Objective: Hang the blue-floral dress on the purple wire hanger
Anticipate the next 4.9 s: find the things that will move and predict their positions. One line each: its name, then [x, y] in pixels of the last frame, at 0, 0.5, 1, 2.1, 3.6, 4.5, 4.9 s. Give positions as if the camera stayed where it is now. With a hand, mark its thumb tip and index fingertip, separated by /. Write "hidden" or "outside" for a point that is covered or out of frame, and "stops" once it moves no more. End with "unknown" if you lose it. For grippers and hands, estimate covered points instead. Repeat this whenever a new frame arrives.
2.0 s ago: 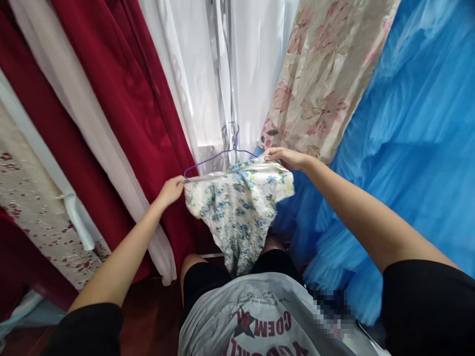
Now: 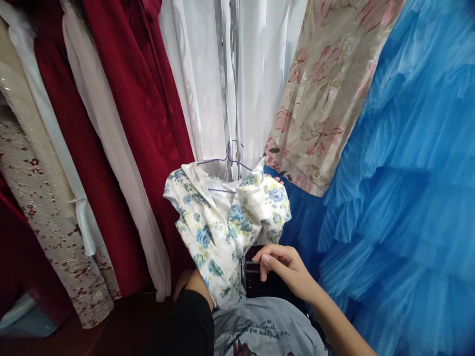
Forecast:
blue-floral white dress: hidden [224, 224] [223, 227] [224, 218] [239, 230] [257, 258] [251, 232]
right hand: [262, 254]/[253, 262] [244, 229]/[245, 234] [242, 235]/[244, 243] [241, 198]/[240, 203] [255, 213]/[256, 220] [276, 220]/[272, 215] [267, 174]/[268, 174]

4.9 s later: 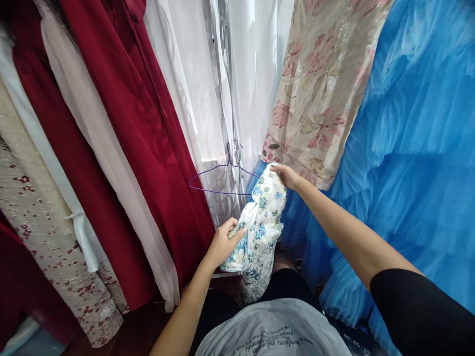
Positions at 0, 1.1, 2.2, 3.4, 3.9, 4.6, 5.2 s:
blue-floral white dress: [260, 232] [243, 226] [250, 217] [193, 269] [222, 235] [245, 224] [248, 225]
purple wire hanger: [226, 177] [226, 177] [235, 164] [212, 197] [244, 177] [241, 167] [242, 173]
right hand: [270, 171]/[271, 171] [258, 183]/[256, 183] [266, 162]/[268, 169] [250, 211]/[247, 184] [280, 201]/[286, 180] [275, 187]/[281, 167] [290, 217]/[287, 216]

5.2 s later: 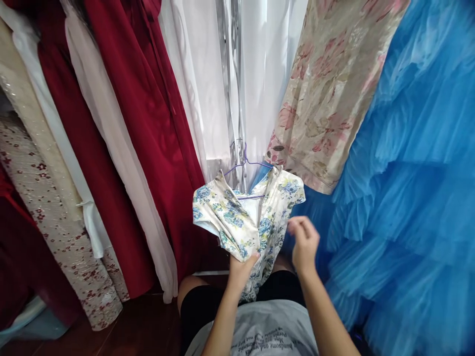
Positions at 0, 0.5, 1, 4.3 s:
blue-floral white dress: [249, 225] [247, 226] [253, 212] [254, 255]
left hand: [260, 255]/[246, 236] [249, 254]/[231, 243] [266, 249]/[268, 255] [227, 212]/[234, 211]
right hand: [291, 219]/[288, 219] [262, 231]/[270, 242] [263, 233]/[264, 240] [255, 213]/[249, 225]

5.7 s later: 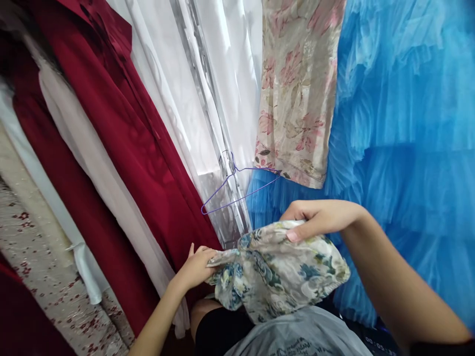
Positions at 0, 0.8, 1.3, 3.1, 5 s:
blue-floral white dress: [275, 272] [235, 236] [258, 233] [247, 232] [238, 244]
purple wire hanger: [238, 183] [238, 183] [245, 178] [236, 171] [230, 189]
left hand: [220, 263]/[221, 262] [208, 197]/[210, 198] [218, 191]/[217, 195] [192, 195]/[194, 188] [205, 249]/[221, 238]
right hand: [283, 238]/[295, 245] [248, 200]/[250, 205] [278, 184]/[286, 184] [282, 176]/[272, 169] [278, 267]/[275, 268]

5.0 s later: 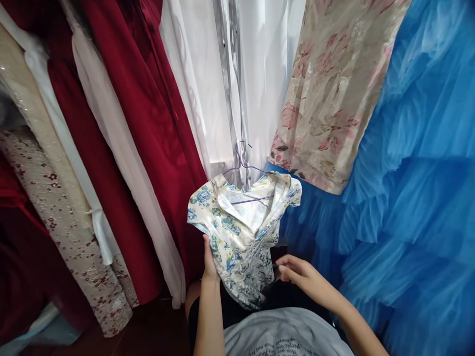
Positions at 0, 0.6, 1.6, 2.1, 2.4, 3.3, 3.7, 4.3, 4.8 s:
blue-floral white dress: [241, 235] [247, 227] [245, 225] [243, 221] [244, 221] [250, 222] [247, 230] [254, 227] [252, 231]
left hand: [210, 235]/[226, 227] [233, 236]/[232, 227] [258, 247]/[261, 249] [254, 242]/[256, 238] [258, 239]/[253, 235] [239, 169]/[229, 167] [244, 182]/[237, 177] [246, 185]/[231, 175] [247, 188]/[236, 179]
right hand: [279, 265]/[275, 265] [261, 240]/[263, 252] [260, 251]/[264, 251] [255, 250]/[257, 249] [257, 246]/[257, 249] [262, 262]/[265, 268] [251, 189]/[249, 188] [249, 184]/[246, 183] [250, 182]/[250, 181]

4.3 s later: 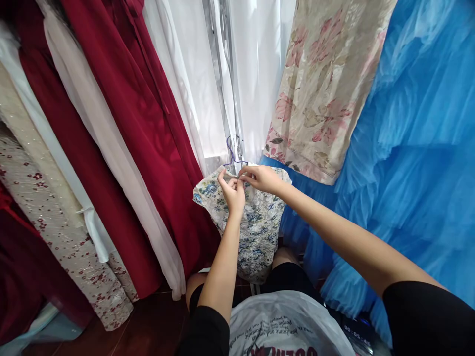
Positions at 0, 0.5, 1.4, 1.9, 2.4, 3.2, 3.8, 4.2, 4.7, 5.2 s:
blue-floral white dress: [250, 220] [248, 224] [248, 224] [240, 220] [234, 235] [232, 241] [208, 239] [212, 221] [224, 226] [224, 229]
purple wire hanger: [235, 163] [235, 163] [235, 163] [235, 163] [235, 163] [235, 163] [239, 173] [241, 176] stops
left hand: [242, 178]/[226, 169] [242, 181]/[231, 173] [216, 191]/[202, 179] [225, 180]/[209, 166] [202, 195]/[204, 195] [211, 199]/[212, 199] [176, 179]/[187, 188] [200, 161]/[211, 172] [220, 176]/[217, 178] [215, 170]/[209, 180]
right hand: [244, 177]/[241, 176] [245, 175]/[245, 174] [294, 181]/[291, 182] [285, 206]/[283, 208] [271, 225]/[272, 225] [266, 234]/[258, 227] [250, 189]/[247, 190] [246, 193]/[242, 194] [247, 217]/[242, 212] [248, 227]/[252, 229]

